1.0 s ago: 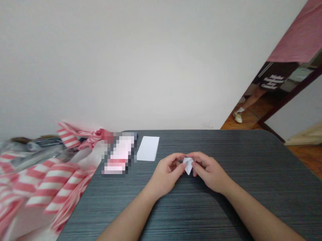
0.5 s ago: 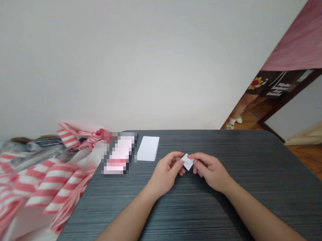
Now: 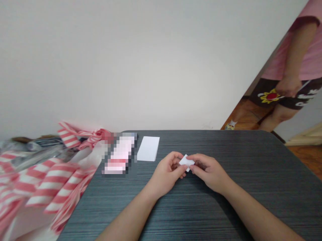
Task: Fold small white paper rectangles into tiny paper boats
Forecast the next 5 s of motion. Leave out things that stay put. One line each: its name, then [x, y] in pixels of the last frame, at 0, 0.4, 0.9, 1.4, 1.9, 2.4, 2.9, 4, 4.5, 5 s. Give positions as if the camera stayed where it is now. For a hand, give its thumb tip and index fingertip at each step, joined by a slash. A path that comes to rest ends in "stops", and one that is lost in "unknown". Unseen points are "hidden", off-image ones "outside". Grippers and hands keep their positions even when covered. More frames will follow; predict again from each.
small folded white paper: [187, 163] [186, 163] [186, 164] [187, 169] [187, 170] [187, 170] [189, 170] [186, 167] [186, 170] [185, 175]
left hand: [189, 166]/[185, 161] [187, 166]/[184, 163] [190, 169]/[188, 172] [188, 171]/[188, 179] [189, 172]/[187, 179] [188, 172]/[187, 179] [188, 173]/[187, 179] [188, 168]/[187, 176] [187, 165]/[187, 172] [187, 166]/[185, 174]
right hand: [190, 166]/[186, 161] [190, 166]/[187, 159] [191, 165]/[193, 172] [190, 167]/[189, 169] [190, 167]/[191, 170] [190, 167]/[191, 170] [192, 164]/[193, 168] [190, 165]/[192, 171] [189, 167]/[192, 173] [188, 169]/[193, 177]

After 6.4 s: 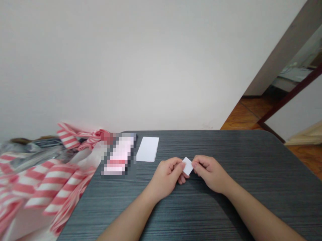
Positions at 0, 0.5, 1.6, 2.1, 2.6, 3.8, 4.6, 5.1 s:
right hand: [193, 164]/[198, 174] [191, 165]/[193, 174] [189, 173]/[188, 171] [188, 175]/[187, 171] [190, 167]/[190, 173] [189, 166]/[189, 171] [190, 164]/[191, 171] [190, 164]/[192, 171]

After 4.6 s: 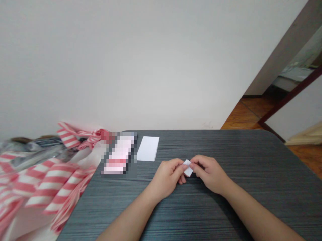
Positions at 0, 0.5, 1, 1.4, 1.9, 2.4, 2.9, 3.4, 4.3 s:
left hand: [188, 165]/[188, 174] [187, 165]/[189, 175] [184, 160]/[188, 173] [188, 167]/[189, 165] [186, 165]/[187, 170] [186, 163]/[185, 169] [189, 168]/[190, 174] [188, 167]/[186, 178] [188, 166]/[190, 172]
right hand: [190, 164]/[191, 171] [191, 164]/[192, 171] [193, 163]/[193, 170] [192, 162]/[194, 171] [192, 163]/[193, 171] [191, 165]/[192, 172] [191, 166]/[195, 175] [189, 169]/[193, 177] [190, 168]/[195, 178]

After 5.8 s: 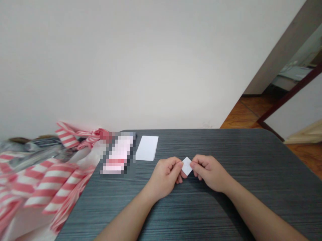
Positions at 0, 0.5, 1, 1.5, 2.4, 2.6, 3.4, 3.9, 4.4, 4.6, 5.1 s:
small folded white paper: [187, 166] [186, 165] [186, 165] [185, 165] [182, 160] [183, 164] [185, 167] [185, 167] [184, 168] [185, 166] [185, 163]
left hand: [184, 163]/[185, 175] [184, 162]/[185, 173] [183, 161]/[183, 173] [183, 160]/[183, 171] [187, 164]/[188, 167] [184, 163]/[185, 171] [184, 162]/[185, 173] [185, 161]/[184, 172] [187, 162]/[186, 174] [187, 163]/[188, 172] [189, 167]/[190, 173]
right hand: [191, 165]/[196, 174] [191, 163]/[196, 173] [192, 164]/[196, 174] [190, 165]/[192, 171] [187, 170]/[184, 167] [189, 168]/[187, 168] [192, 166]/[187, 164] [189, 171]/[186, 172] [189, 170]/[187, 174] [189, 167]/[189, 172] [190, 165]/[190, 169]

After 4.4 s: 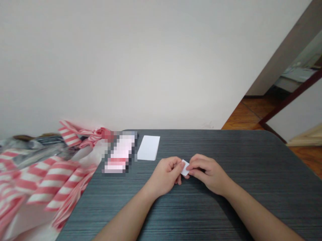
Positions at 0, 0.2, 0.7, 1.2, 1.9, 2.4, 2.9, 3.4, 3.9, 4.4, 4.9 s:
small folded white paper: [185, 168] [185, 166] [186, 164] [186, 164] [186, 165] [187, 164] [185, 165] [188, 161] stops
right hand: [190, 170]/[187, 174] [190, 168]/[190, 173] [191, 165]/[191, 169] [190, 165]/[190, 170] [190, 166]/[193, 175] [190, 167]/[194, 176] [189, 168]/[190, 176] [193, 165]/[197, 173] [192, 164]/[195, 173] stops

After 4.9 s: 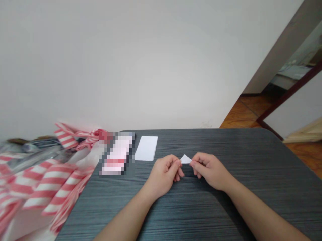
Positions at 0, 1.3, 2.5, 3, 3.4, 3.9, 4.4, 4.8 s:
small folded white paper: [185, 159] [185, 167] stops
left hand: [182, 161]/[182, 169] [185, 163]/[184, 171] [186, 163]/[185, 174] [187, 167]/[189, 165] [188, 172]/[189, 171] [189, 171]/[189, 169] [188, 167]/[189, 169] [186, 164]/[189, 166]
right hand: [191, 163]/[194, 170] [188, 169]/[191, 176] [190, 165]/[194, 173] [191, 164]/[195, 171] [187, 167]/[189, 170] [187, 167]/[188, 169] [188, 165]/[189, 167] [189, 163]/[185, 164]

